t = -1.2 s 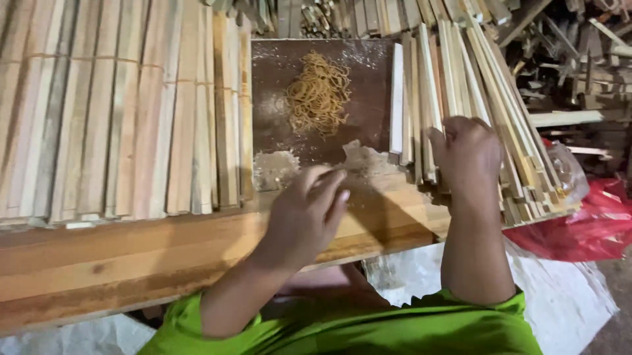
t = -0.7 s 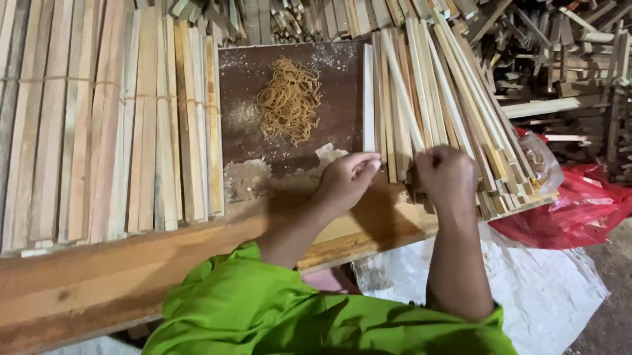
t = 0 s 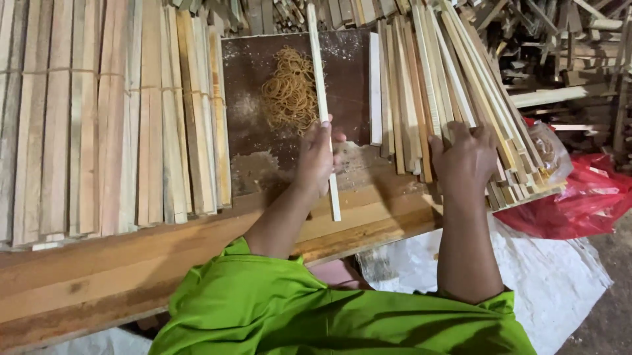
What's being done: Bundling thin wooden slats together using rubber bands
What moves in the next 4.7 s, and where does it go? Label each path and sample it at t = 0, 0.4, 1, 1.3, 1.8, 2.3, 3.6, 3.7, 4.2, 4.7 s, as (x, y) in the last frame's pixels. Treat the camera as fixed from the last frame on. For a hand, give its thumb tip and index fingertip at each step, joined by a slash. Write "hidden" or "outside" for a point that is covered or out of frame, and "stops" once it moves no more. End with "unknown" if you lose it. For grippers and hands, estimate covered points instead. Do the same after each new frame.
pale wooden slat: (323, 110) (328, 106) (314, 100) (303, 97) (306, 99) (298, 93) (281, 109) (287, 112) (284, 114) (331, 112)
pale wooden slat: (429, 84) (432, 85) (320, 100) (310, 97) (311, 100) (303, 94) (286, 109) (291, 112) (288, 114) (337, 115)
tan rubber band: hidden hidden hidden hidden hidden hidden (309, 108) (307, 110) (317, 103) (373, 2)
left hand: (327, 124)/(333, 118) (337, 126)/(340, 126) (321, 112)/(329, 108) (311, 106)/(319, 101) (311, 109)/(321, 101) (306, 104)/(319, 95) (303, 104)/(301, 111) (304, 113)/(303, 116) (304, 114)/(304, 112) (331, 122)/(350, 123)
right hand: (435, 144)/(449, 132) (442, 139)/(455, 138) (336, 182)/(338, 183) (326, 199)/(330, 164) (319, 212)/(330, 162) (323, 205)/(328, 168) (311, 113)/(309, 110) (307, 114)/(309, 110) (335, 85)/(319, 82) outside

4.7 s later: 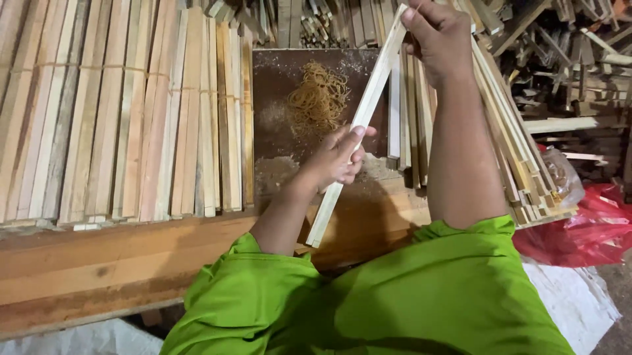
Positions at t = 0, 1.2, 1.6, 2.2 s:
pale wooden slat: (357, 122) (329, 119) (303, 116) (325, 121)
pale wooden slat: (364, 124) (336, 119) (311, 115) (332, 122)
tan rubber band: (407, 24) (335, 69) (301, 69) (330, 87)
left hand: (360, 130)/(375, 133) (336, 112)/(348, 125) (311, 104)/(326, 112) (330, 111)/(344, 121)
right hand: (403, 13)/(400, 2) (339, 78)/(339, 70) (388, 54)/(386, 67) (368, 70)/(360, 97)

